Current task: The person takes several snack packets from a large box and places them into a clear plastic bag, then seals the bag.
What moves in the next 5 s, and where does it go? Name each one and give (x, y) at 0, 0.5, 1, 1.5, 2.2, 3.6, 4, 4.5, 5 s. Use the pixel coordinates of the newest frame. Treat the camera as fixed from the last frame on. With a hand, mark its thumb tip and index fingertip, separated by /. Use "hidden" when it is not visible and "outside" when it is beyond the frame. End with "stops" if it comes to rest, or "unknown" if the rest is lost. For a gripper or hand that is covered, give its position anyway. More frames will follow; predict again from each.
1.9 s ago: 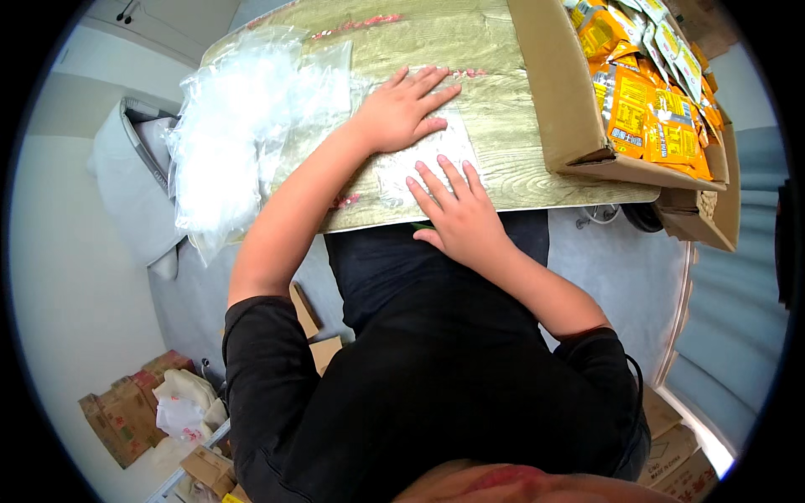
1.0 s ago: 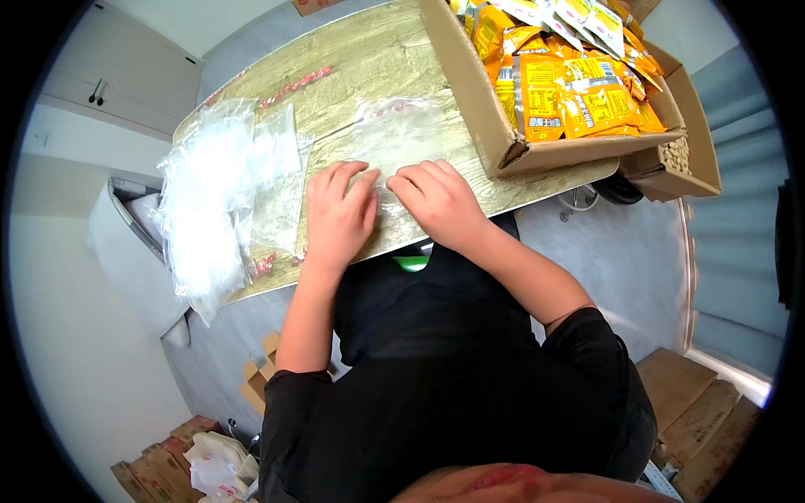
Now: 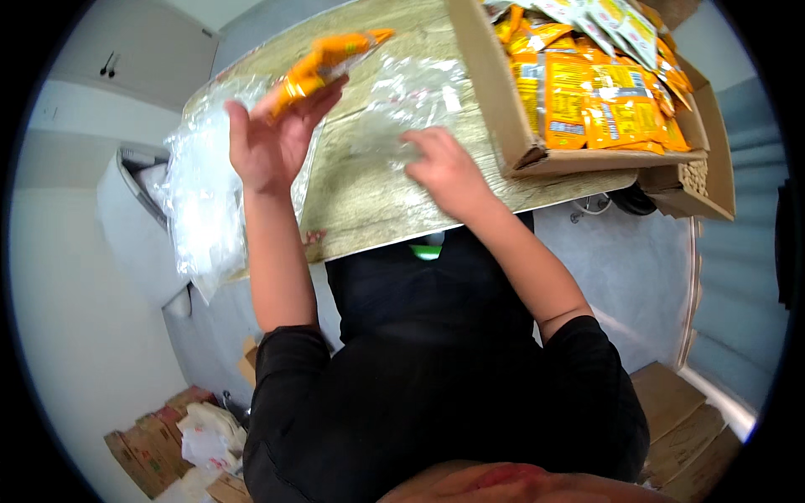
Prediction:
clear zip plastic bag: (413, 103) (406, 103) (397, 111) (413, 126) (409, 130) (414, 131) (410, 128) (408, 131) (403, 138)
orange snack packet: (324, 65) (329, 181) (369, 193) (381, 160) (421, 115) (422, 113) (415, 116) stops
orange snack packet: hidden hidden hidden hidden hidden (328, 156) (304, 163) (299, 180) (322, 203)
left hand: (231, 103)/(308, 66) (317, 184)/(308, 165) (356, 193)/(363, 182) (370, 180)/(386, 173) (401, 129)/(415, 124) (317, 168)/(288, 146) (301, 186)/(242, 172) (270, 184)/(255, 157) (307, 194)/(305, 190)
right hand: (412, 182)/(405, 172) (420, 156)/(403, 128) (400, 174)/(362, 140) (379, 186)/(387, 182) (381, 183)/(385, 175) (391, 191)/(386, 180) (386, 188)/(394, 182) (393, 186)/(400, 181) (381, 182)/(389, 179)

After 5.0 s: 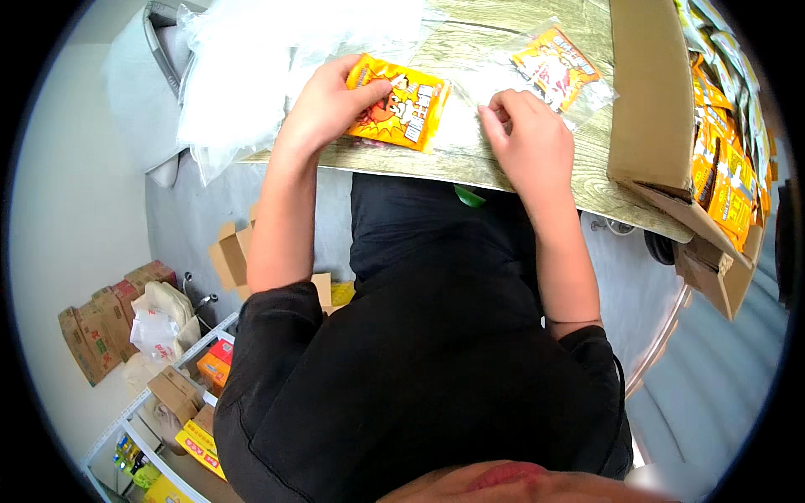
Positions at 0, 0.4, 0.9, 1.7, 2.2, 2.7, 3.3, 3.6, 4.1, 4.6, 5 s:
clear zip plastic bag: (535, 82) (533, 76) (526, 81) (548, 83) (545, 34) (527, 81) stops
orange snack packet: (556, 69) (554, 68) (565, 60) (557, 45) hidden hidden hidden hidden hidden hidden hidden
orange snack packet: (396, 104) (433, 114) (507, 81) (573, 85) (549, 37) (553, 78) (558, 80) (556, 76) (561, 77) (556, 82) (566, 75)
orange snack packet: hidden hidden hidden hidden (722, 178) outside (415, 80) (344, 40) (435, 137) (454, 133) (494, 92)
left hand: (385, 88)/(379, 81) (414, 104)/(425, 93) (457, 91)/(489, 84) (441, 92)/(463, 99) (731, 159)/(736, 149) outside (413, 92)/(383, 37) (350, 70)/(320, 29) (423, 130)/(423, 106) (450, 138)/(462, 105) (465, 107)/(494, 92)
right hand: (485, 113)/(497, 114) (475, 106)/(484, 104) (474, 119)/(479, 108) (491, 120)/(499, 109) (465, 121)/(468, 108) (474, 132)/(474, 120) (475, 128)/(476, 120) (485, 122)/(489, 118) (483, 118)/(489, 112) (470, 126)/(473, 116) (471, 135)/(478, 124)

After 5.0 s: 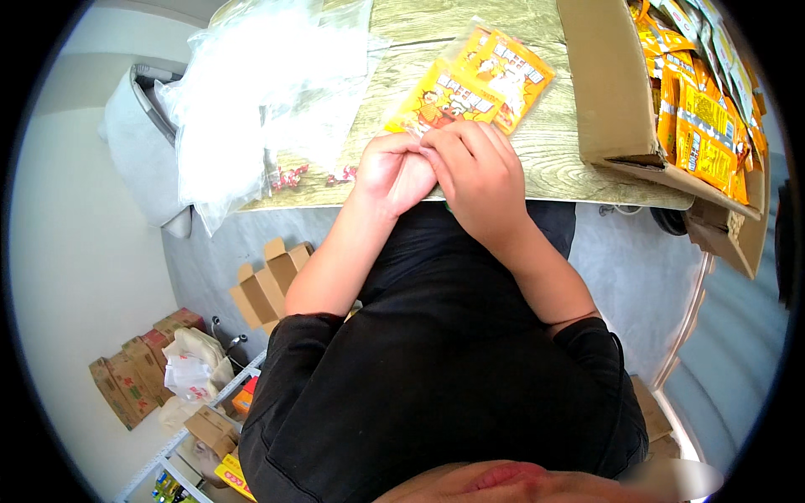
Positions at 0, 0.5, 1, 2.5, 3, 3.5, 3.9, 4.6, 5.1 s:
clear zip plastic bag: (472, 91) (493, 81) (487, 34) (489, 84) (475, 82) (461, 90) (475, 92) (491, 107) (486, 73)
orange snack packet: (447, 106) (510, 68) (490, 33) (513, 73) (505, 70) (497, 75) (522, 68) hidden hidden
orange snack packet: hidden hidden hidden (407, 113) (406, 157) (411, 130) (472, 89) (490, 123) (470, 110)
left hand: (420, 127)/(448, 105) (462, 110)/(482, 104) (678, 71)/(688, 65) (411, 138)/(378, 89) (384, 148)/(379, 137) (395, 136)/(407, 108) (455, 111)/(471, 97) (364, 71)/(444, 40) (411, 56)/(420, 35)
right hand: (430, 153)/(433, 142) (449, 144)/(450, 129) (429, 144)/(435, 120) (450, 144)/(450, 130) (458, 131)/(463, 128) (435, 141)/(439, 133) (438, 152)/(444, 141) (518, 62)/(531, 43) (538, 32)/(545, 10)

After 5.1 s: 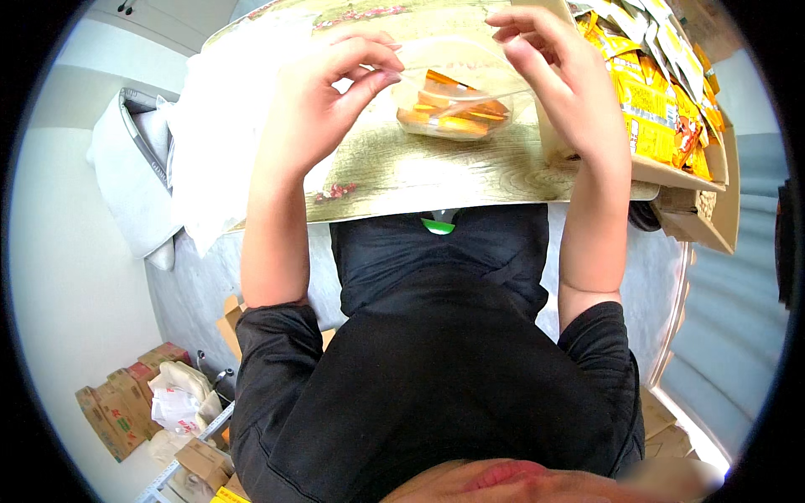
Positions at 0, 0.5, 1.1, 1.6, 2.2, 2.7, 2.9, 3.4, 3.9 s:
clear zip plastic bag: (455, 91) (424, 93) (428, 106) (426, 108) (444, 117) (424, 109) (430, 102) (431, 104) (438, 103)
orange snack packet: (444, 122) (415, 116) (419, 129) (421, 133) (435, 135) (414, 129) (424, 122) stops
left hand: (394, 80)/(401, 61) (346, 57)/(336, 19) (384, 79)/(380, 8) (394, 83)/(410, 46) (428, 93)/(430, 81) (362, 73)/(350, 61) (355, 68)/(342, 56) (347, 82)/(338, 72) (391, 73)/(391, 63)
right hand: (496, 53)/(502, 34) (510, 73)/(508, 47) (494, 77)/(487, 41) (472, 82)/(466, 48) (455, 93)/(433, 43) (492, 79)/(484, 37) (500, 84)/(491, 30) (502, 74)/(496, 18) (490, 80)/(487, 27)

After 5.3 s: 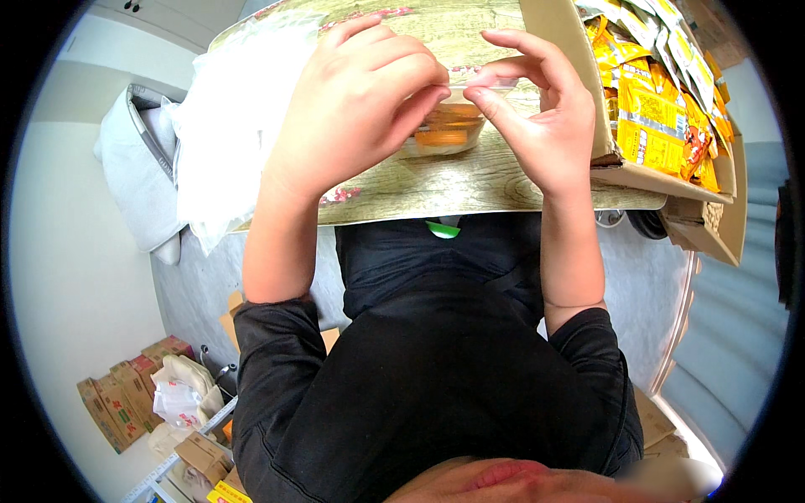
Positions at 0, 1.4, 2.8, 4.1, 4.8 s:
clear zip plastic bag: (450, 116) (471, 3) (474, 25) stops
orange snack packet: (440, 136) outside (490, 3) stops
clear zip plastic bag: hidden hidden (336, 60) (511, 108) (460, 106)
left hand: (433, 91)/(433, 78) (413, 30)/(413, 26) (262, 107)/(277, 93) (470, 171)/(465, 148) (401, 179)/(356, 137)
right hand: (474, 90)/(482, 35) (489, 33)/(490, 23) (397, 15)/(411, 22) (463, 173)/(471, 156) (466, 169)/(456, 140)

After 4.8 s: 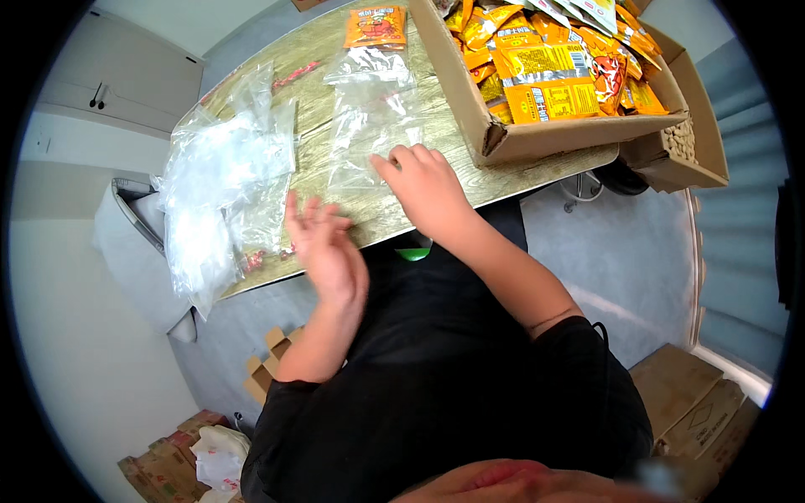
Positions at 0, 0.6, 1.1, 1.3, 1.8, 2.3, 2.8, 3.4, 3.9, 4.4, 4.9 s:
clear zip plastic bag: (374, 136) (367, 106) (386, 125) (388, 123) (381, 122) (371, 129) (370, 134) (351, 140) (377, 135) (389, 128) (365, 129)
orange snack packet: (546, 82) (572, 53) (298, 157) (289, 165) (306, 201) (322, 214) (330, 202) (351, 167) (390, 134) (399, 116) (381, 116)
orange snack packet: (606, 73) (606, 73) (606, 73) (606, 73) (606, 73) (606, 73) (606, 73) (606, 73) (606, 73) (606, 73) (581, 61)
left hand: (334, 217)/(292, 192) (522, 30)/(533, 17) (300, 180)/(284, 155) (292, 171)/(257, 165) (281, 195)/(285, 185) (292, 216)/(298, 193) (316, 217)/(320, 192) (327, 186)/(351, 168) (370, 139)/(383, 133) (295, 144)/(315, 135) (560, 53)/(533, 35)
right hand: (397, 190)/(380, 168) (395, 172)/(399, 165) (391, 184)/(397, 176) (390, 181)/(395, 172) (383, 168)/(389, 165) (365, 186)/(365, 173) (348, 182)/(355, 178) (350, 193)/(353, 188) (366, 194)/(366, 184) (379, 174)/(378, 166) (357, 190)/(361, 153)

